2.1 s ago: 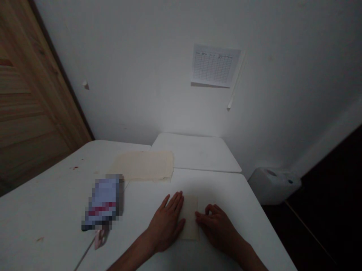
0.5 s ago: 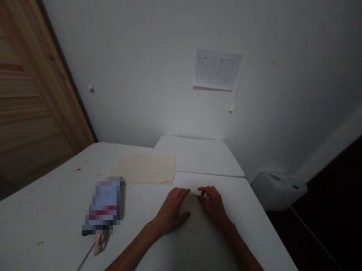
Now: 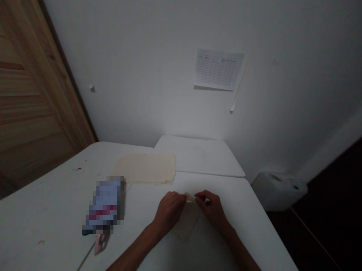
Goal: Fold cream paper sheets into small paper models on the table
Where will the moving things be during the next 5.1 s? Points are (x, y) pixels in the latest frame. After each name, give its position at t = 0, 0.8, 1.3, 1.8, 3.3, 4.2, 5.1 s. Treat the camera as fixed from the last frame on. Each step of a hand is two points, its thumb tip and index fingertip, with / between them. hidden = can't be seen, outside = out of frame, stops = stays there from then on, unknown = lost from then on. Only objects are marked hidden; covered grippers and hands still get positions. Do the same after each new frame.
small folded cream paper sheet: (188, 215) (198, 202) (196, 204) (192, 207) (192, 209) (196, 207) (196, 206)
left hand: (184, 202)/(188, 202) (180, 225)/(194, 218) (179, 231)/(199, 215) (174, 228)/(193, 212) (178, 217)/(187, 212) (193, 200)/(193, 201) (192, 200)/(192, 201)
right hand: (197, 200)/(195, 198) (211, 204)/(220, 188) (208, 211)/(200, 206) (200, 217)/(194, 201) (202, 226)/(199, 200) (202, 225)/(198, 200) (202, 223)/(197, 210)

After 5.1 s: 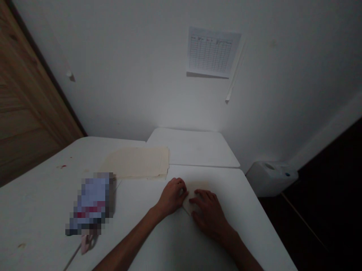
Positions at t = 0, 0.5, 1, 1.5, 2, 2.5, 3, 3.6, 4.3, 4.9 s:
left hand: (186, 193)/(186, 194) (186, 193)/(186, 194) (184, 195)/(185, 193) (176, 198)/(184, 192) (175, 200)/(184, 195) (178, 196)/(183, 193) (181, 194)/(185, 192) (182, 195)/(186, 192) (182, 195)/(187, 195) (184, 199)/(188, 197)
right hand: (195, 214)/(190, 203) (192, 211)/(190, 203) (195, 216)/(192, 202) (197, 219)/(193, 221) (196, 216)/(195, 216) (195, 214)/(194, 212) (195, 215)/(195, 210) (194, 216)/(191, 203) (194, 217)/(189, 196) (193, 217)/(189, 196)

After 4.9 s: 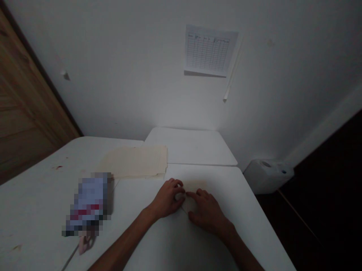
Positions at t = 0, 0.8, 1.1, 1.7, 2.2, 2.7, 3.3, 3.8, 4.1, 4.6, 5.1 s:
left hand: (183, 197)/(186, 195) (184, 200)/(187, 194) (184, 201)/(187, 194) (185, 200)/(187, 194) (185, 200)/(187, 195) (184, 200)/(188, 194) (184, 199)/(188, 194) (177, 213)/(186, 210) (177, 218)/(187, 216) (173, 209)/(181, 205) (168, 202)/(174, 198)

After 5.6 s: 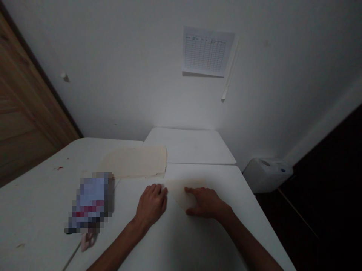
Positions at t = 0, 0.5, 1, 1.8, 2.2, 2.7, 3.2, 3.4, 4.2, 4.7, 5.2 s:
left hand: (165, 197)/(169, 192) (172, 218)/(187, 212) (171, 222)/(189, 214) (171, 221)/(187, 213) (171, 218)/(185, 207) (173, 215)/(187, 199) (173, 214)/(186, 199) (173, 216)/(186, 203) (171, 214)/(182, 202) (164, 202)/(171, 192) (163, 201)/(166, 191)
right hand: (189, 215)/(186, 188) (192, 207)/(187, 188) (192, 206)/(186, 191) (189, 213)/(186, 190) stops

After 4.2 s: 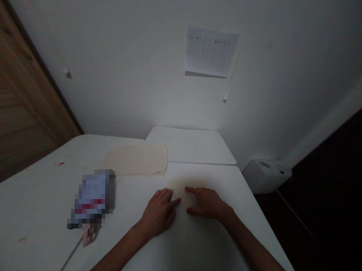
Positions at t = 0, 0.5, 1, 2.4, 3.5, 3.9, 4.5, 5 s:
left hand: (171, 212)/(182, 201) (165, 200)/(171, 191) (164, 199)/(167, 189) (173, 214)/(189, 197) (185, 207)/(188, 195) (181, 205)/(188, 196) (191, 214)/(190, 205) (187, 209)/(188, 205)
right hand: (189, 213)/(187, 188) (189, 214)/(187, 188) (189, 213)/(187, 188) (190, 213)/(185, 188) (203, 187)/(206, 177) (204, 187)/(207, 178) (203, 192)/(206, 180) (211, 210)/(204, 192)

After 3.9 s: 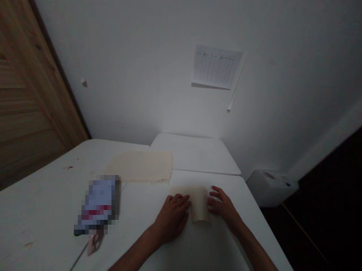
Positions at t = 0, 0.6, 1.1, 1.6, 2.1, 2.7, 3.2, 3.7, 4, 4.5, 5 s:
left hand: (186, 215)/(193, 205) (196, 225)/(194, 215) (192, 220)/(193, 216) (186, 216)/(192, 210) (185, 221)/(191, 208) (190, 225)/(192, 211) (192, 220)/(194, 211) (194, 226)/(193, 210) (193, 225)/(194, 211) (188, 219)/(192, 214) (188, 218)/(190, 223)
right hand: (209, 196)/(211, 187) (208, 202)/(211, 190) (217, 222)/(209, 203) (217, 218)/(206, 219) (211, 214)/(205, 214) (209, 213)/(203, 212) (209, 212)/(204, 211) (212, 220)/(208, 221) (212, 221)/(208, 222) (199, 204)/(196, 205) (194, 201)/(191, 195)

